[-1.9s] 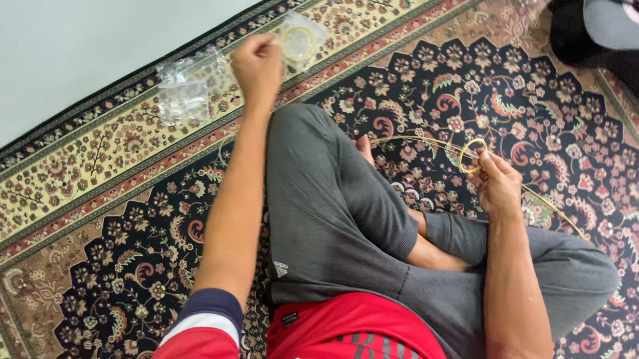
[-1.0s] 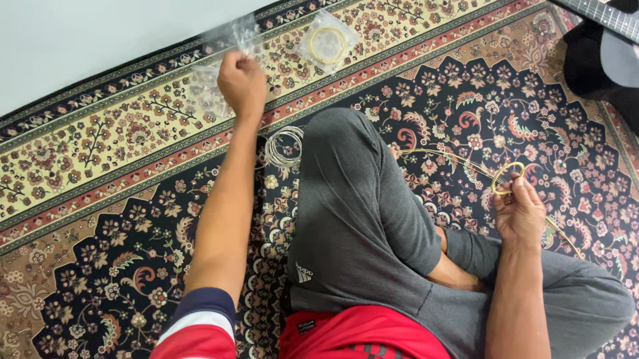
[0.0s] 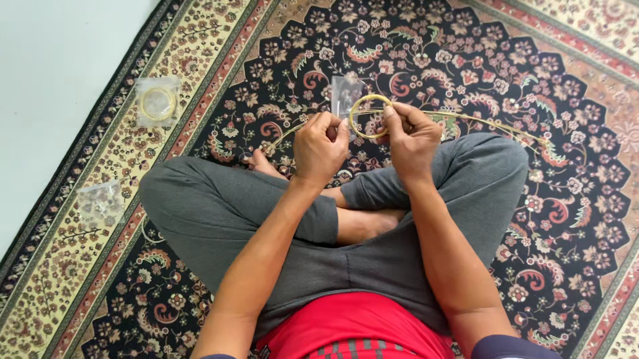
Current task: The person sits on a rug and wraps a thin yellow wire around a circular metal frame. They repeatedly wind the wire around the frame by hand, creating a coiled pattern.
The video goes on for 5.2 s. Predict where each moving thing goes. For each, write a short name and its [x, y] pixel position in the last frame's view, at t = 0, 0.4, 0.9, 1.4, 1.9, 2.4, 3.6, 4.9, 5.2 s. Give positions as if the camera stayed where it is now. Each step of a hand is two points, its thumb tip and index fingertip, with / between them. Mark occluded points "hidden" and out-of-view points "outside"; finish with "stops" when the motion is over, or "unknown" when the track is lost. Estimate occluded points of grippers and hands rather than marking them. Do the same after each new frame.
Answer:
small coil of yellow wire: [371, 116] [366, 115] [358, 109] [335, 103] [338, 111] [340, 114] [336, 157] [344, 162] [344, 159]
clear plastic zip bag: [345, 97] [344, 106] [336, 95] [315, 97] [327, 105] [340, 104] [340, 135] [352, 146] [349, 140]
right hand: [385, 107]/[385, 105] [379, 105]/[378, 102] [371, 101]/[371, 98] [347, 111]/[340, 96] [351, 116]/[344, 113] [341, 135]/[350, 126] [362, 140]/[372, 145] [350, 138]/[356, 127] [357, 138]/[355, 123]

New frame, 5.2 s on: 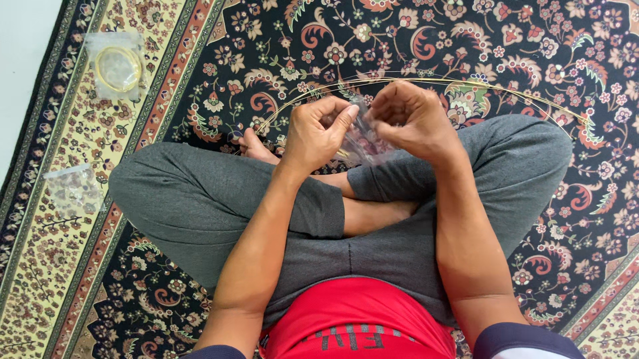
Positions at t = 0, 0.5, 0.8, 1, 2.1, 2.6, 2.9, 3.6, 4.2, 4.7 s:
small coil of yellow wire: [354, 150] [352, 143] [350, 138] [351, 131] [349, 121] [353, 118] [351, 115] [356, 109] [356, 112] [354, 124]
clear plastic zip bag: [363, 136] [359, 130] [355, 122] [355, 117] [353, 108] [355, 109] [353, 108] [356, 104] [353, 110] [355, 117]
left hand: [353, 110]/[357, 116] [351, 113]/[357, 107] [339, 101]/[344, 99] [341, 102]/[348, 94] [342, 95]/[341, 84] [342, 97]/[339, 101] [339, 90]/[339, 82] [332, 94]/[332, 103] [324, 89]/[329, 103] [336, 93]/[336, 109]
right hand: [371, 125]/[369, 106] [380, 125]/[379, 109] [378, 115]/[375, 96] [381, 104]/[378, 92] [370, 105]/[374, 84] [381, 94]/[372, 89] [381, 99]/[376, 92] [380, 91]/[377, 95] [374, 95]/[373, 102] [380, 89]/[376, 94]

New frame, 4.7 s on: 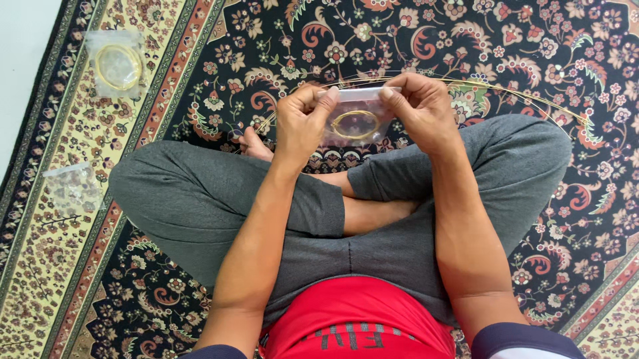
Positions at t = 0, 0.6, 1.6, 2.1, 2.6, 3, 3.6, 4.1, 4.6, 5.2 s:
small coil of yellow wire: [354, 124] [346, 129] [29, 79] [108, 59] [124, 51] stops
clear plastic zip bag: [355, 117] [345, 121] [73, 68] [120, 56] [107, 53] stops
bunch of long yellow wires: [434, 79] [434, 79] [434, 79] [434, 79] [434, 79] [434, 79] [422, 82] [444, 64] [315, 10] [303, 16]
left hand: [337, 92]/[337, 108] [344, 96]/[338, 93] [89, 36]/[94, 43] [86, 47]/[93, 36] unknown
right hand: [381, 88]/[377, 93] [378, 86]/[373, 95] [321, 167]/[332, 170] [347, 169]/[345, 167] outside [576, 144]/[578, 130] [547, 135]/[553, 132] [599, 109]/[596, 112] [341, 73]/[341, 80] [323, 80]/[320, 61]

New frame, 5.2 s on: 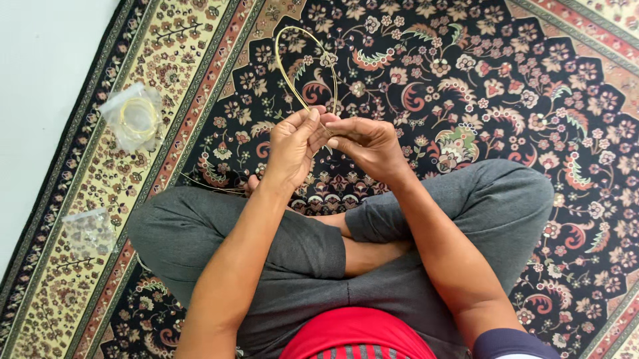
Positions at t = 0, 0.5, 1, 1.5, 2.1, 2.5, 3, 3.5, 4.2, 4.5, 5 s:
bunch of long yellow wires: [308, 75] [307, 74] [309, 75] [312, 69] [298, 93] [313, 88] [318, 89] [297, 95] [337, 131] [338, 138] [338, 144]
left hand: [316, 112]/[323, 108] [314, 113]/[321, 109] [317, 115]/[325, 112] [328, 116]/[335, 113] [277, 96]/[294, 96] [286, 98]/[295, 111] [292, 107]/[298, 117] [270, 100]/[285, 102] [320, 129]/[314, 145] [327, 120]/[336, 136] [333, 124]/[342, 140]
right hand: [328, 142]/[325, 127] [325, 142]/[326, 128] [325, 144]/[324, 134] [329, 131]/[323, 132] [325, 142]/[322, 150] [334, 132]/[334, 142] [342, 122]/[334, 120] [342, 114]/[336, 129] [360, 113]/[353, 111] [354, 114]/[352, 122] [356, 111]/[352, 111]

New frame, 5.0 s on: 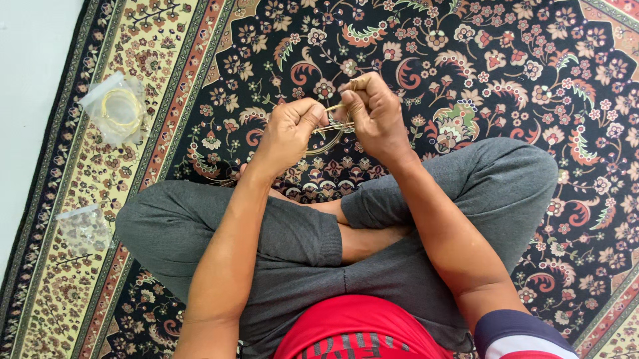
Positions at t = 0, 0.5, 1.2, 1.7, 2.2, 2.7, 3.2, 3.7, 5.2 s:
left hand: [321, 106]/[332, 124] [315, 107]/[326, 125] [321, 107]/[324, 129] [319, 106]/[330, 123] [317, 103]/[326, 121] [324, 108]/[323, 130] [326, 106]/[330, 121] [311, 98]/[327, 94] [325, 103]/[322, 88]
right hand: [345, 91]/[341, 92] [347, 85]/[341, 81] [336, 94]/[357, 79] [340, 90]/[341, 87] [341, 89]/[339, 88] [344, 91]/[341, 89] [334, 121]/[331, 126] [338, 104]/[331, 105] [330, 104]/[327, 104]

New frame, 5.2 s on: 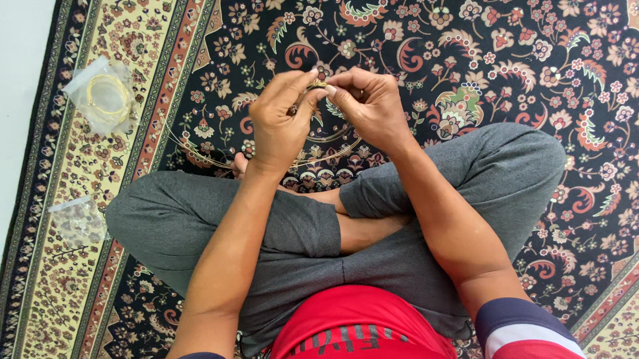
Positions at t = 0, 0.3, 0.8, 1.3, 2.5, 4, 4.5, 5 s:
bunch of long yellow wires: [323, 115] [321, 115] [334, 103] [338, 99] [326, 119] [307, 95] [320, 105] [310, 108]
left hand: [321, 88]/[317, 71] [307, 84]/[308, 79] [300, 80]/[306, 86] [300, 81]/[303, 86] [313, 88]/[330, 98] [277, 78]/[291, 89] [305, 81]/[314, 84] [310, 87]/[311, 92]
right hand: [326, 88]/[323, 88] [325, 93]/[318, 77] [343, 72]/[334, 72] [348, 69]/[344, 72] [327, 103]/[323, 110] [317, 95]/[312, 80] [328, 91]/[319, 84] [324, 95]/[320, 98]

